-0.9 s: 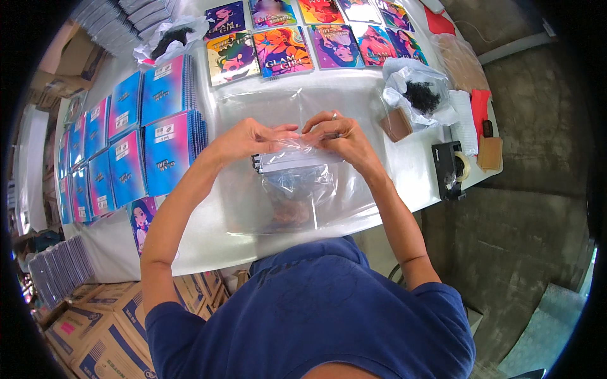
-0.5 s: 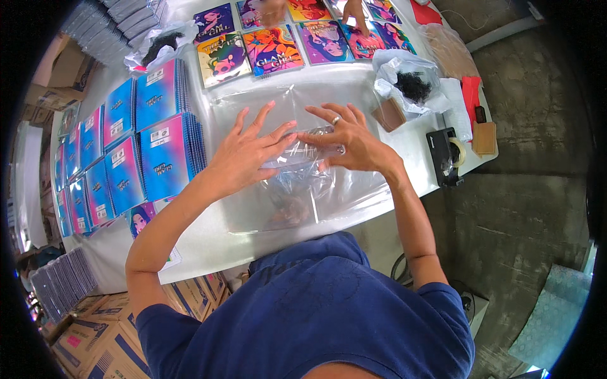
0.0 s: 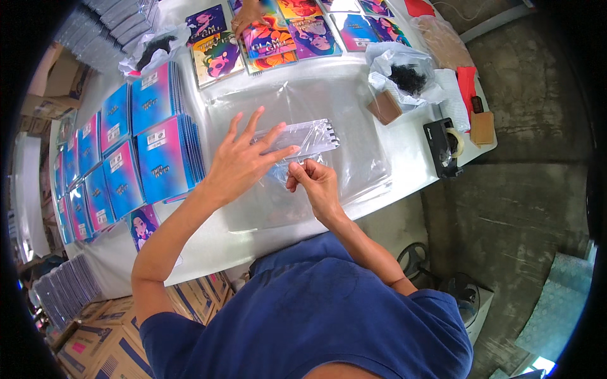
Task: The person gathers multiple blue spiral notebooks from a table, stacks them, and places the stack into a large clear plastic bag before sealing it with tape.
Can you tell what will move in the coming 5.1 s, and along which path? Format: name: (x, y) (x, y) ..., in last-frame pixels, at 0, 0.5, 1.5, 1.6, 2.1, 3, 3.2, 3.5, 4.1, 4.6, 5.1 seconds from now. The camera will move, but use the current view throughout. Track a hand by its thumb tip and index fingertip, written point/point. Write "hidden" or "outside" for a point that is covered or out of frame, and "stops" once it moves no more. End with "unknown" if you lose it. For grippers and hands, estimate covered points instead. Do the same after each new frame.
stack of spiral notebooks in clear plastic bag: (296, 150) (297, 146) (306, 151) (302, 151) (291, 149) (287, 163) (291, 183) (286, 184) (285, 173) (285, 165) (282, 161)
left hand: (270, 164)/(295, 148) (276, 160)/(285, 114) (265, 160)/(266, 102) (271, 160)/(269, 103) (284, 145)/(273, 94) (278, 182)/(245, 127) (258, 179)/(249, 129) (170, 182)/(168, 142) (258, 190)/(241, 165) (262, 188)/(247, 163) (254, 192)/(238, 164)
right hand: (292, 165)/(287, 172) (312, 167)/(307, 165) (446, 174)/(447, 176) (367, 173)/(366, 174) (280, 169)/(295, 176) (311, 172)/(306, 131) (335, 178)/(320, 130) (327, 174)/(326, 159) (256, 188)/(231, 167) (296, 178)/(264, 139) (266, 157)/(247, 130)

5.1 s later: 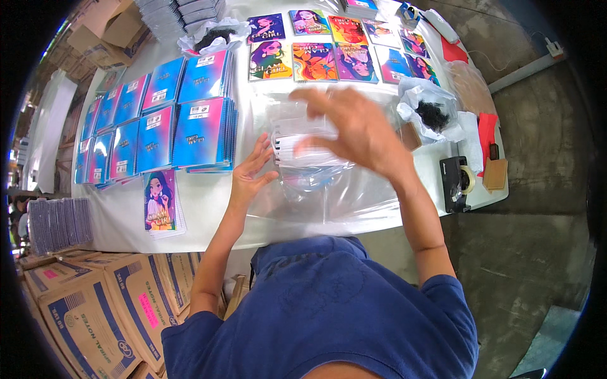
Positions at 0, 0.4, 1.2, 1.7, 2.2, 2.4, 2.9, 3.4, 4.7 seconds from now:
stack of spiral notebooks in clear plastic bag: (311, 153) (315, 159) (314, 157) (314, 156) (314, 152) (314, 152) (312, 156) (320, 155) (335, 162)
left hand: (279, 175)/(272, 148) (288, 178)/(296, 149) (295, 168)/(299, 149) (295, 159)/(301, 142) (301, 140)/(304, 124) (299, 144)/(304, 142) (292, 159)/(317, 139) (293, 167)/(326, 162) (291, 164)/(300, 121)
right hand: (304, 133)/(296, 105) (340, 172)/(316, 138) (331, 174)/(334, 153) (330, 155)/(332, 148) (329, 143)/(331, 127) (330, 145)/(328, 136) (335, 147)/(323, 143) (337, 175)/(335, 179) (465, 201)/(460, 203)

